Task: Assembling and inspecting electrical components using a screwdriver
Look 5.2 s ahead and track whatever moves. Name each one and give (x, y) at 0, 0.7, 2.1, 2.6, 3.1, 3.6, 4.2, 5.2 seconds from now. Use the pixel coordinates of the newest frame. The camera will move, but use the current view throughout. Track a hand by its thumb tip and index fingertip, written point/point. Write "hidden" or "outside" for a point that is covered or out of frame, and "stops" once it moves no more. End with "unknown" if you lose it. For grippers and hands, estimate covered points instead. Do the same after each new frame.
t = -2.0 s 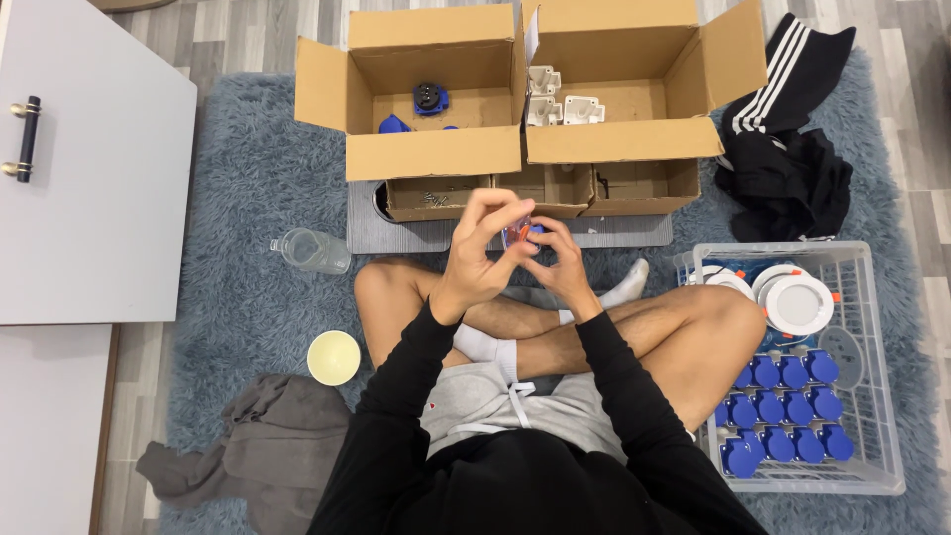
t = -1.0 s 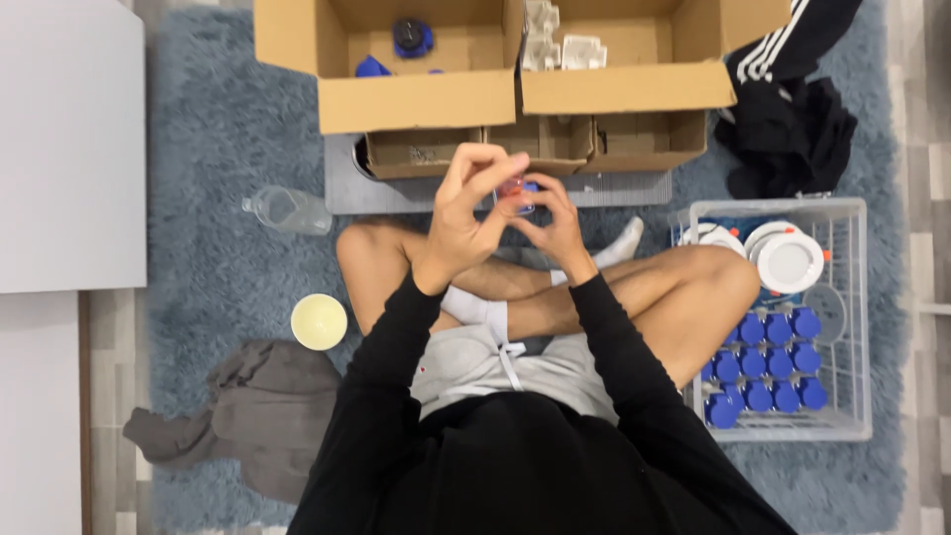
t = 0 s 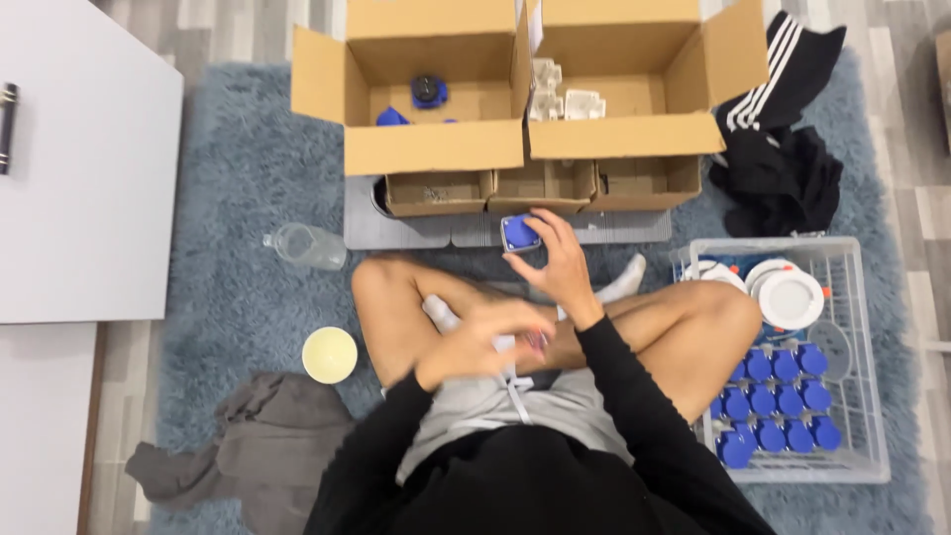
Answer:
orange-handled screwdriver: (535, 340) hidden (493, 373) stops
assembled blue and white socket: (520, 232) (536, 273) (517, 323) (523, 318) (520, 325) (523, 326) (530, 323) (537, 334)
left hand: (540, 352)/(552, 329) (532, 384)/(542, 377) (509, 325)/(516, 299) (518, 340)/(515, 297) (504, 315)/(517, 304) (523, 342)/(521, 306) (527, 346)/(520, 302) (515, 331)/(523, 305)
right hand: (505, 256)/(525, 219) (523, 289)/(544, 250) (518, 346)/(529, 294) (521, 339)/(527, 298) (518, 349)/(525, 305) (533, 327)/(530, 305) (528, 340)/(537, 301) (539, 359)/(548, 314)

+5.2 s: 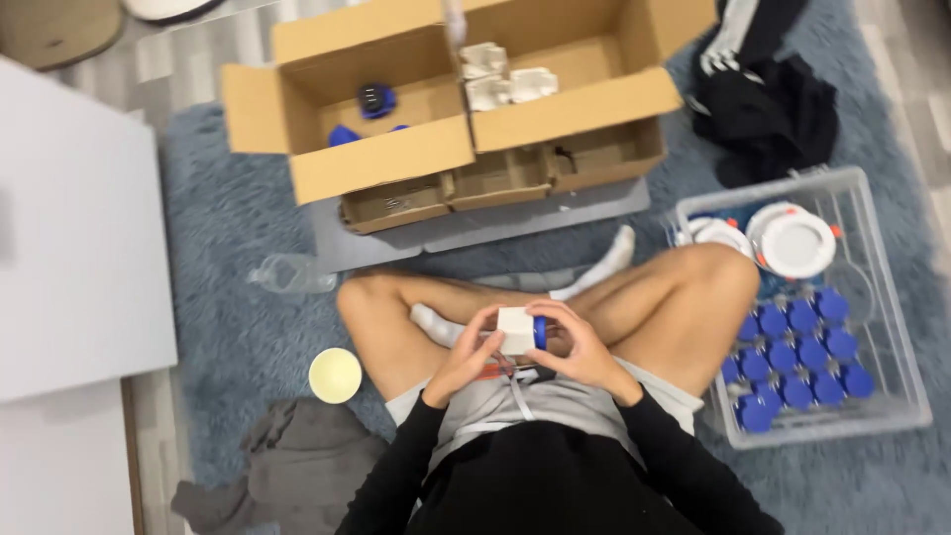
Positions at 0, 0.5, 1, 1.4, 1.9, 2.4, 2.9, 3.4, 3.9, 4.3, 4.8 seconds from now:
assembled blue and white socket: (522, 331) (504, 345) (503, 354) (503, 348) (507, 343) (505, 354) (509, 343) (506, 345) stops
left hand: (500, 333)/(503, 304) (522, 360)/(510, 313) (500, 334)/(514, 318) (522, 366)/(510, 313) (516, 352)/(508, 310) (503, 334)/(511, 313) (517, 355)/(504, 307) (514, 352)/(504, 308) (507, 343)/(508, 309) (502, 337)/(502, 305) (499, 333)/(505, 307)
right hand: (527, 356)/(527, 310) (533, 329)/(518, 304) (516, 360)/(512, 328) (528, 336)/(521, 308) (522, 345)/(521, 304) (515, 361)/(515, 318) (528, 341)/(526, 306) (523, 341)/(518, 309) (519, 353)/(515, 312) stops

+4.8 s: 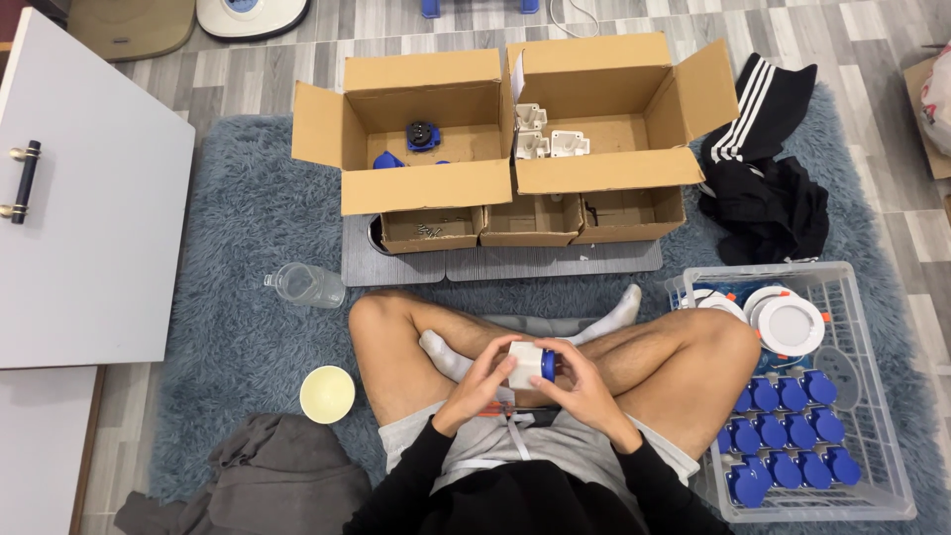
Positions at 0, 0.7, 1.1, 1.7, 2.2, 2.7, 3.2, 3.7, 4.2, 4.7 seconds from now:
assembled blue and white socket: (530, 364) (530, 371) (548, 367) (795, 432) (765, 461) (784, 473) stops
blue and black socket insert: (422, 135) (422, 135) (422, 135) (422, 135) (422, 135) (422, 135) (422, 135) (427, 143) (441, 122) (481, 198)
left hand: (516, 361)/(522, 339) (513, 362)/(523, 341) (535, 391)/(529, 340) (533, 379)/(537, 355) (538, 381)/(540, 359) (538, 379)/(538, 356) (477, 208)/(468, 182) (445, 157)/(430, 129) (445, 141)/(440, 115) (496, 221)/(484, 179)
right hand: (530, 382)/(534, 343) (533, 383)/(533, 351) (545, 382)/(544, 344) (788, 438)/(809, 411) (757, 470)/(763, 451) (765, 442)/(779, 440) (698, 305)/(708, 305) (682, 305)/(697, 313) (681, 304)/(695, 309) (608, 222)/(604, 224)

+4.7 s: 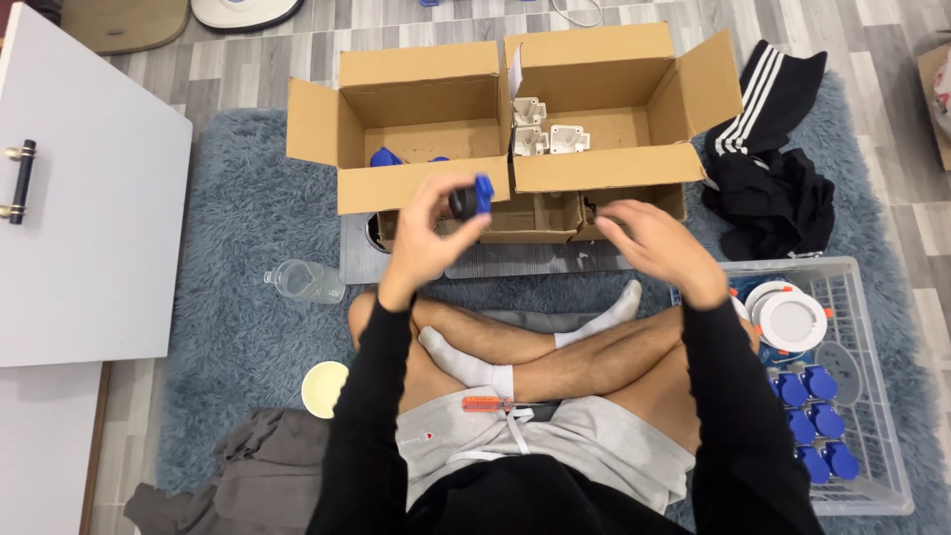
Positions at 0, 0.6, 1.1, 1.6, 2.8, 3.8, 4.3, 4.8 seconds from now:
blue and black socket insert: (471, 198) (501, 282) (498, 280) (502, 274) (502, 258) stops
black rubber gasket: hidden hidden (593, 211) (595, 220) (529, 291) (520, 281) (511, 268) (509, 267)
left hand: (488, 221)/(475, 178) (505, 294)/(511, 263) (518, 300)/(502, 265) (517, 295)/(508, 262) (516, 303)/(521, 302) (510, 290)/(513, 288) (503, 275)/(502, 275) (501, 275)/(500, 274)
right hand: (603, 220)/(600, 220) (579, 215)/(592, 222) (602, 216)/(593, 207) (612, 231)/(604, 218) (545, 292)/(539, 270) (535, 293)/(531, 288) (528, 276)/(525, 274) (523, 270)/(520, 268)

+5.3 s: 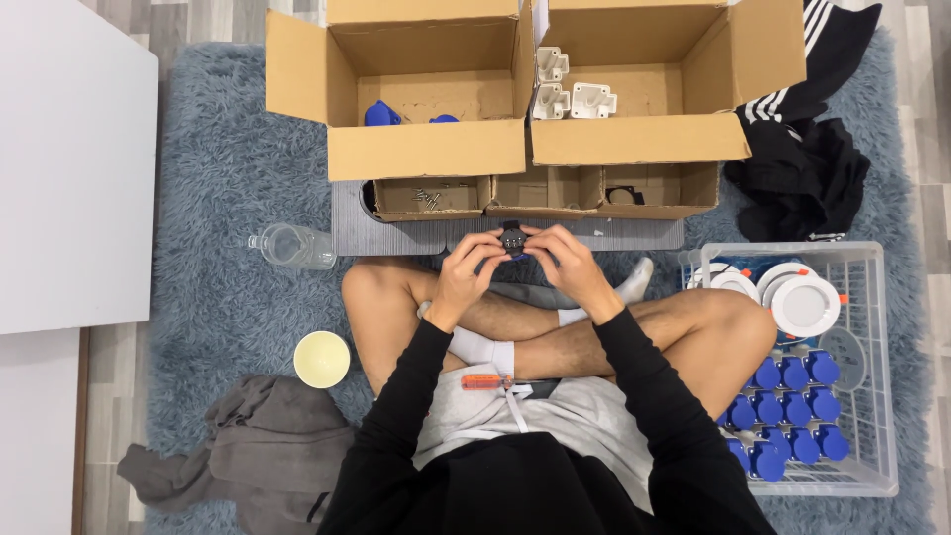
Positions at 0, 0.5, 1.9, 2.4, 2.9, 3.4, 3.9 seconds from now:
blue and black socket insert: (513, 241) (512, 241) (521, 261) (524, 263) (524, 264) (507, 273) (491, 287)
black rubber gasket: (513, 241) (512, 241) (520, 261) (524, 264) (525, 266) (508, 275) (495, 289)
left hand: (507, 252)/(504, 252) (504, 256)/(503, 259) (525, 279)/(504, 250) (528, 285)/(503, 250) (527, 287)/(498, 247) (492, 277)/(488, 280) (481, 280)/(477, 283)
right hand: (527, 246)/(523, 245) (528, 251)/(526, 252) (537, 248)/(536, 243) (541, 251)/(542, 248) (539, 253)/(543, 248) (522, 254)/(519, 251) (600, 85)/(612, 80)

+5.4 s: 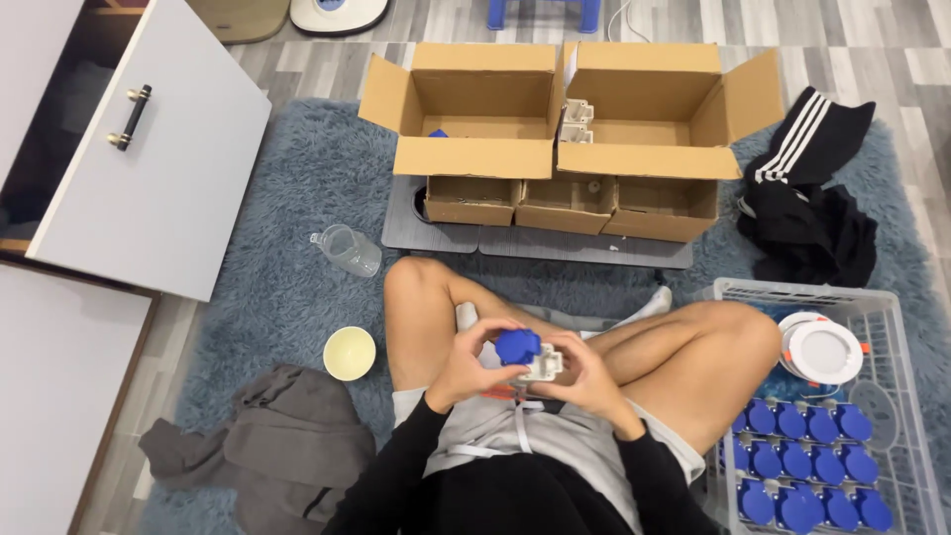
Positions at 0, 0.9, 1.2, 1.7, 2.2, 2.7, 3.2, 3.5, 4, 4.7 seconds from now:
blue and black socket insert: (517, 346) (534, 351) (513, 342) (473, 322) (480, 324) (483, 326) (482, 325) (484, 325) (484, 326) (491, 330)
white plastic socket housing: (542, 364) (546, 353) (526, 342) (488, 320) (498, 322) (501, 323) (500, 322) (501, 321) (502, 323) (509, 327)
small translucent round cap: (593, 187) (593, 187) (593, 187) hidden hidden hidden hidden hidden (549, 267) (521, 330)
left hand: (530, 376)/(516, 326) (548, 364)/(542, 319) (533, 343)/(528, 312) (488, 315)/(486, 304) (491, 317)/(490, 305) (495, 320)/(494, 307) (496, 319)/(494, 306) (496, 319)/(496, 304) (499, 320)/(498, 305) (506, 324)/(505, 308)
right hand: (533, 391)/(542, 344) (533, 374)/(542, 332) (522, 363)/(524, 320) (545, 206)/(555, 202) (535, 199)/(543, 212) (560, 195)/(578, 191) (574, 196)/(580, 199) (577, 190)/(577, 188) (548, 277)/(544, 264) (523, 339)/(522, 324)

